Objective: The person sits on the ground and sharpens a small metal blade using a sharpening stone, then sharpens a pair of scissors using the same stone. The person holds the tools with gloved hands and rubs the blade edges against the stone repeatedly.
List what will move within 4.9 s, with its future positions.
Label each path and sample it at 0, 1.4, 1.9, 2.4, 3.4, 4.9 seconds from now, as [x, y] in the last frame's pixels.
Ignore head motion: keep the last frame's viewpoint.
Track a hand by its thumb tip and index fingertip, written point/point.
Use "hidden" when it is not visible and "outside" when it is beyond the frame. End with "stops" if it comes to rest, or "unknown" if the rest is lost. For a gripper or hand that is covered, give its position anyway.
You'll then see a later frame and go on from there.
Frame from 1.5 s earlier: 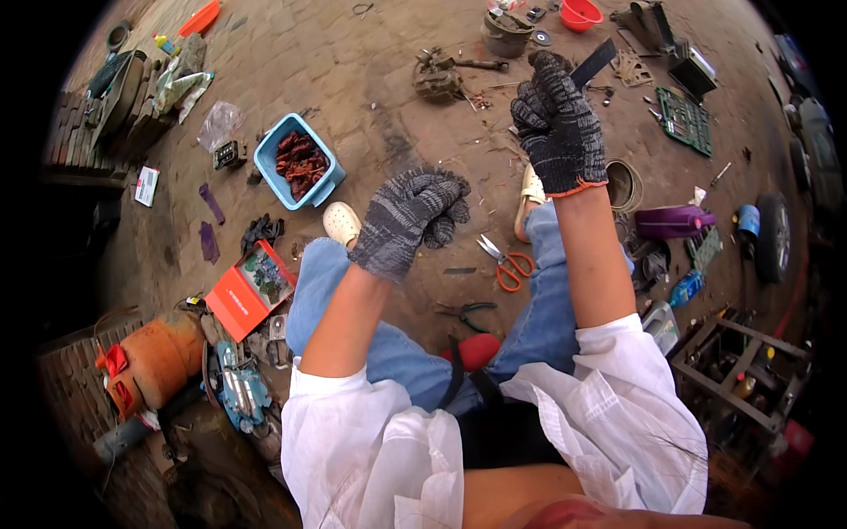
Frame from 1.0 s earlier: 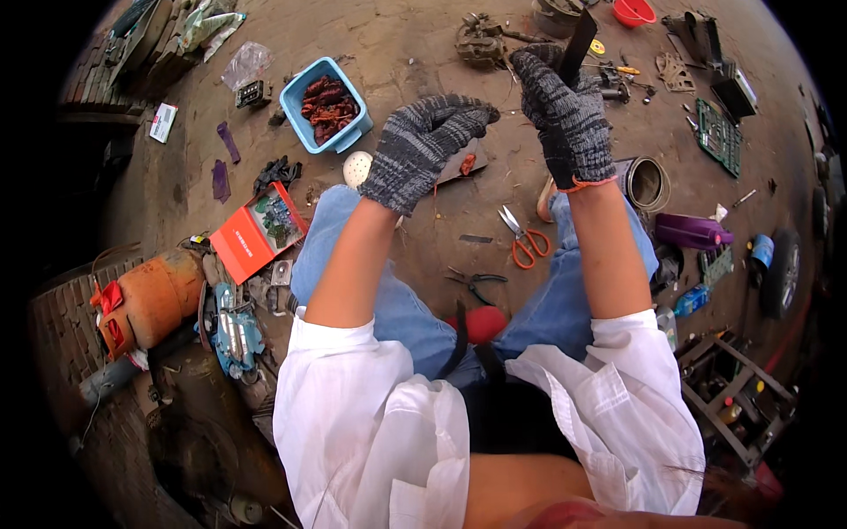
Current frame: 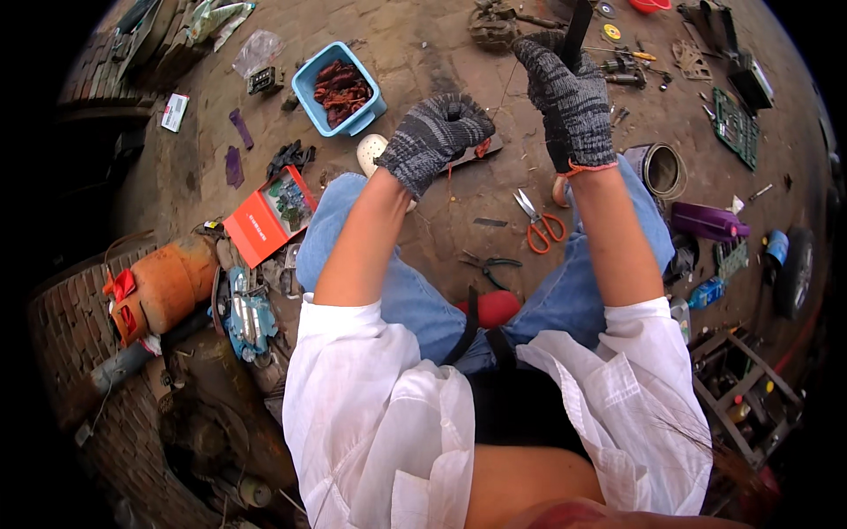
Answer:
flat black metal blade: [577, 29] [677, 50] [690, 64] [660, 49] [563, 15] [610, 24]
left hand: [486, 127]/[483, 132] [440, 120]/[437, 115] [454, 116]/[454, 115] [450, 98]/[443, 92] [497, 90]/[502, 78] [512, 97]/[529, 90]
right hand: [521, 48]/[525, 47] [648, 89]/[634, 67] [676, 104]/[657, 80] [614, 97]/[617, 74] [512, 31]/[506, 28] [554, 30]/[551, 31]

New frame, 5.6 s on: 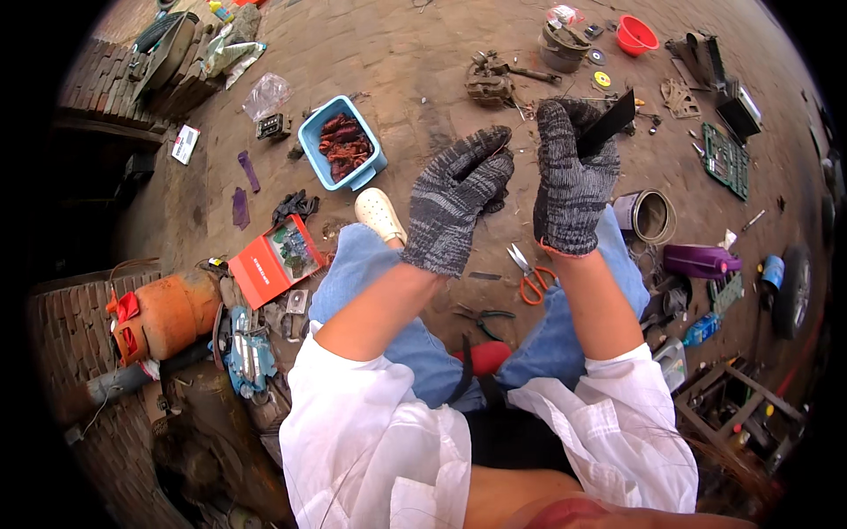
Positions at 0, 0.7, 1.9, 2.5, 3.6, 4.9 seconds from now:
flat black metal blade: [607, 123] [543, 100] [445, 137] [435, 150] [432, 144] hidden
left hand: [500, 166]/[499, 141] [428, 138]/[423, 117] [443, 170]/[435, 154] [437, 174]/[428, 152] [432, 164]/[431, 146] [465, 188]/[465, 182]
right hand: [548, 111]/[555, 106] [533, 120]/[504, 123] [458, 165]/[464, 157] [451, 170]/[450, 162] [453, 165]/[453, 166] [518, 119]/[513, 107]

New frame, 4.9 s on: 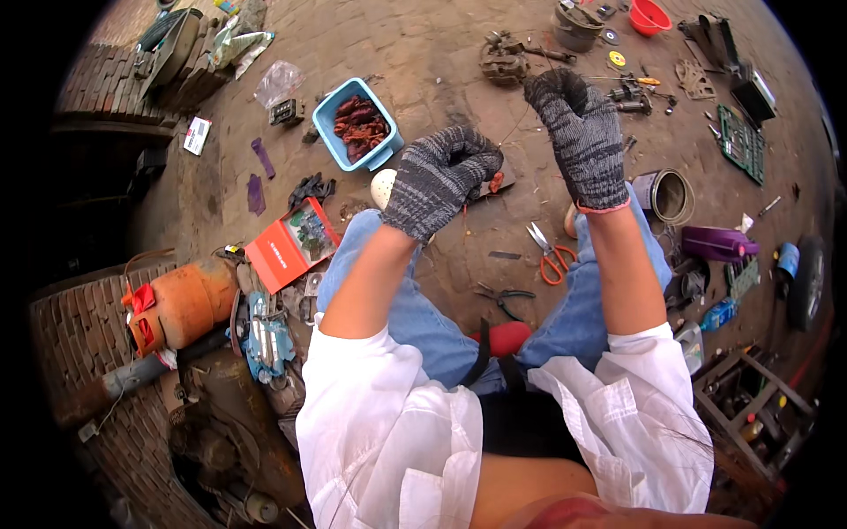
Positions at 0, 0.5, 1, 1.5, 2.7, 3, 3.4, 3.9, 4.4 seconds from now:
flat black metal blade: hidden [604, 41] [621, 39] [633, 63] [607, 55] [601, 36] hidden hidden hidden
short thin reddish strand: [513, 128] [468, 168] [447, 184] [447, 184] [447, 184] [447, 184] [447, 184] hidden hidden
long thin copper wire: hidden hidden hidden hidden hidden hidden hidden [518, 7] outside
left hand: [488, 157]/[487, 152] [470, 175]/[461, 170] [473, 187]/[464, 178] [430, 171]/[424, 169] [428, 102]/[424, 98] [434, 71]/[430, 62] [419, 56]/[414, 49] [462, 16]/[456, 6] [449, 24]/[446, 12]
right hand: [540, 88]/[534, 76] [583, 63]/[571, 61] [604, 60]/[586, 60] [602, 91]/[597, 92] [576, 71]/[557, 72] [568, 48]/[556, 48] [737, 1]/outside unknown

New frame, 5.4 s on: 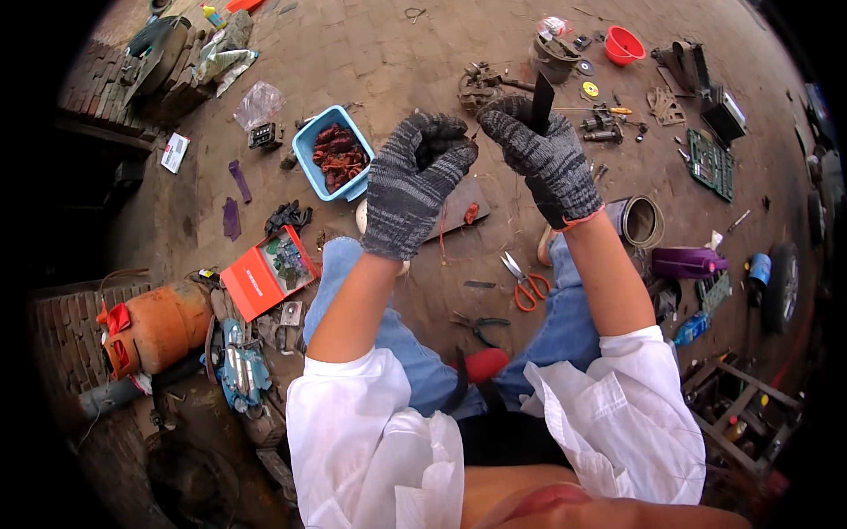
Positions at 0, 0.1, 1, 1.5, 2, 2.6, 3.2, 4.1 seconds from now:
flat black metal blade: [543, 102] [553, 102] [459, 140] [452, 130] [484, 119] [449, 141] [500, 89] [513, 89]
long thin copper wire: [476, 134] [485, 129] [448, 238] [457, 222] [462, 145] hidden hidden [450, 95]
left hand: [470, 153]/[463, 134] [473, 155]/[472, 137] [453, 157]/[454, 136] [444, 146]/[451, 131] [439, 158]/[444, 149] [428, 139]/[445, 147] [429, 146]/[426, 124] [443, 141]/[450, 128]
right hand: [494, 117]/[492, 113] [501, 113]/[496, 107] [473, 166]/[478, 144] [469, 143]/[470, 142] [496, 143]/[499, 132] [466, 156]/[468, 150] [492, 111]/[483, 121] [475, 105]/[469, 101]

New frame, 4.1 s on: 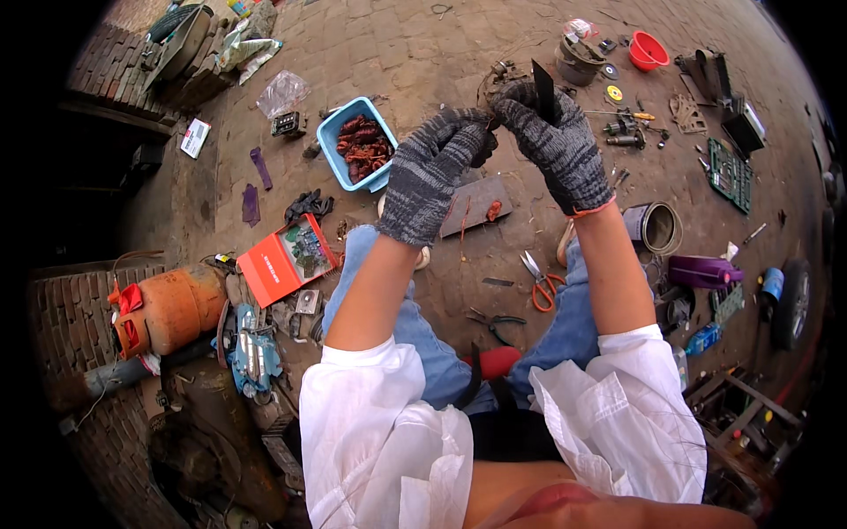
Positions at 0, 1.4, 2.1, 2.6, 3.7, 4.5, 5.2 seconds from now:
flat black metal blade: [544, 90] [472, 119] [468, 116] [472, 114] [481, 114] stops
long thin copper wire: [482, 93] [431, 77] [464, 86] [475, 88] [463, 86] [451, 73] [481, 121]
left hand: [474, 138]/[480, 126] [462, 135]/[451, 120] [460, 132]/[453, 119] [466, 134]/[465, 126] [474, 137]/[469, 122] [479, 133]/[477, 115] [481, 138]/[486, 120]
right hand: [507, 104]/[500, 100] [484, 137]/[486, 131] [479, 141]/[483, 127] [482, 143]/[479, 130] [490, 138]/[487, 127] [553, 100]/[549, 89] [495, 133]/[498, 127]

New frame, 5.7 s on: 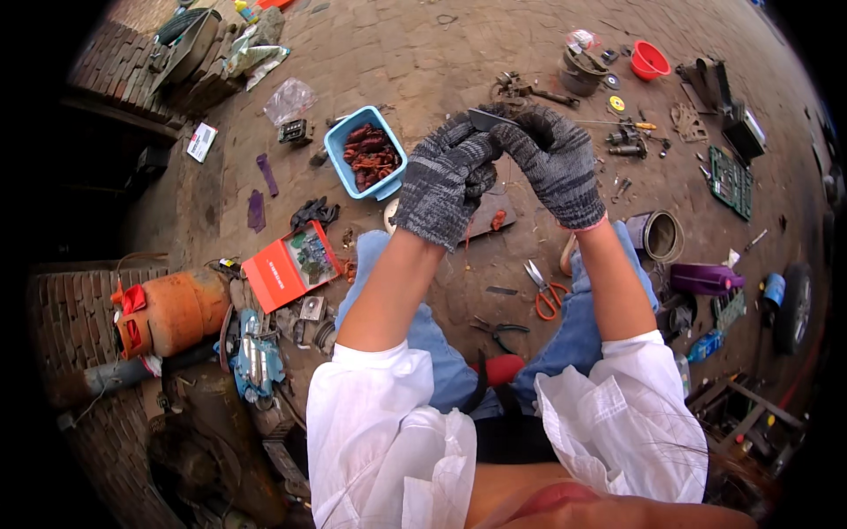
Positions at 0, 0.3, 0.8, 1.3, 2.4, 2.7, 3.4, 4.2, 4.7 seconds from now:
flat black metal blade: [490, 120] [488, 116] [562, 85] [559, 89] [594, 82] [604, 80] [480, 116] [474, 106] [477, 105]
long thin copper wire: [508, 165] [509, 169] [533, 144] [519, 131] [517, 142] [438, 76] [486, 90] [484, 62] [483, 54]
left hand: [490, 140]/[492, 124] [489, 132]/[492, 119] [505, 156]/[510, 137] [501, 147]/[493, 131] [498, 142]/[495, 130] [474, 130]/[466, 121] [471, 137]/[461, 130] [467, 127]/[466, 125] [469, 124]/[463, 118]
right hand: [507, 135]/[504, 135] [503, 129]/[502, 121] [544, 105]/[537, 100] [532, 118]/[528, 106] [561, 99]/[561, 84] [602, 109]/[593, 99] [493, 146]/[490, 135] [489, 132]/[487, 123] [491, 134]/[487, 121]

